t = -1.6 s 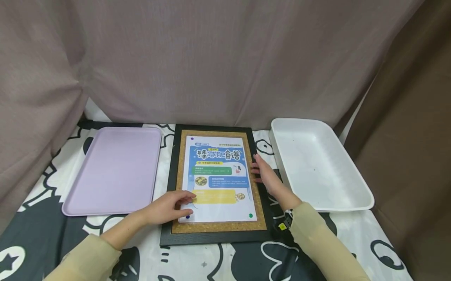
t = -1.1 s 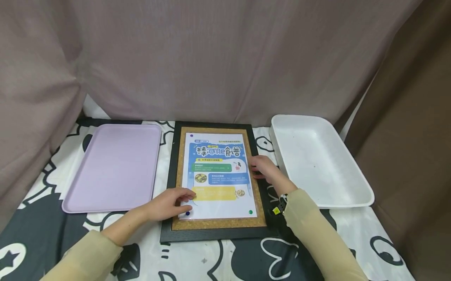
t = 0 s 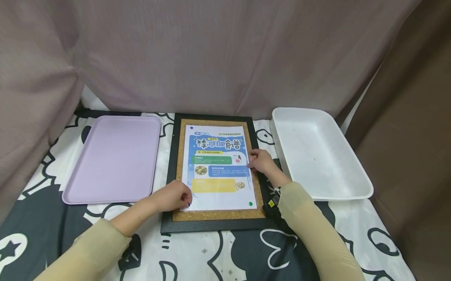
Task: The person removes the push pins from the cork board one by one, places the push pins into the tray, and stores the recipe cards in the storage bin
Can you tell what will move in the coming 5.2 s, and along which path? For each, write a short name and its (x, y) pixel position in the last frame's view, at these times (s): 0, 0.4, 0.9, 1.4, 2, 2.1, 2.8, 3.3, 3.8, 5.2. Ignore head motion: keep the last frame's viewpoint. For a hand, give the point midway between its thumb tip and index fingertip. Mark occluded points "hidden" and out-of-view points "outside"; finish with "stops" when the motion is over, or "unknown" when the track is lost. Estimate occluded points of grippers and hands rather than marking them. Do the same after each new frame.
left hand: (197, 204) (197, 205) (197, 205) (198, 189) (179, 164) (175, 161) (150, 138) (147, 133) (148, 139) (164, 133)

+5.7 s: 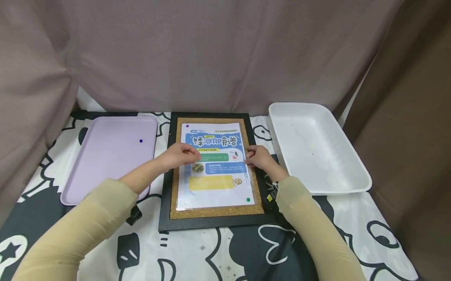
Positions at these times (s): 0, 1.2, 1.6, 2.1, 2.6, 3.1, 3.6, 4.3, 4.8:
left hand: (208, 156) (254, 196) (254, 199) (254, 199) (254, 198) (245, 181) (221, 160) (174, 142) (154, 142)

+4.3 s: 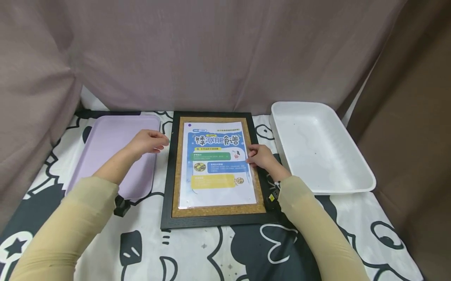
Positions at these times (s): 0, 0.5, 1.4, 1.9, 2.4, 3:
left hand: (176, 141) (156, 141) (149, 147) (150, 147) (149, 132) (175, 119)

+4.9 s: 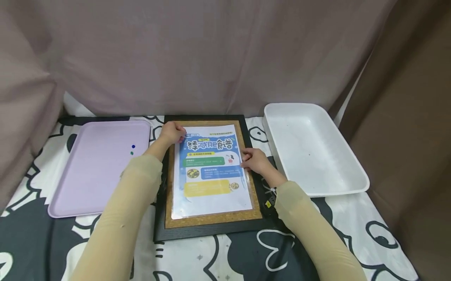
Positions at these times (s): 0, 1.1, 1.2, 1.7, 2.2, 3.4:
laminated recipe card: (210, 168) (210, 168) (210, 168) (210, 168) (209, 167) (220, 159)
left hand: (192, 133) (181, 140) (177, 141) (163, 150) (151, 155) (144, 157)
right hand: (249, 156) (249, 156) (249, 157) (249, 156) (249, 157) (262, 144)

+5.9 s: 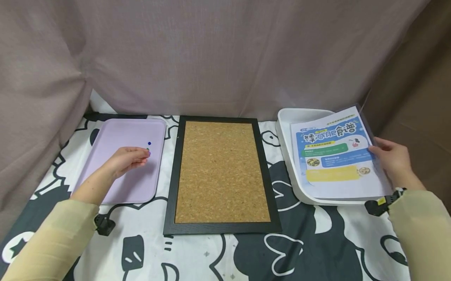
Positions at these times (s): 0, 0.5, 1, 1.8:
left hand: (157, 154) (153, 154) (150, 156) (154, 163)

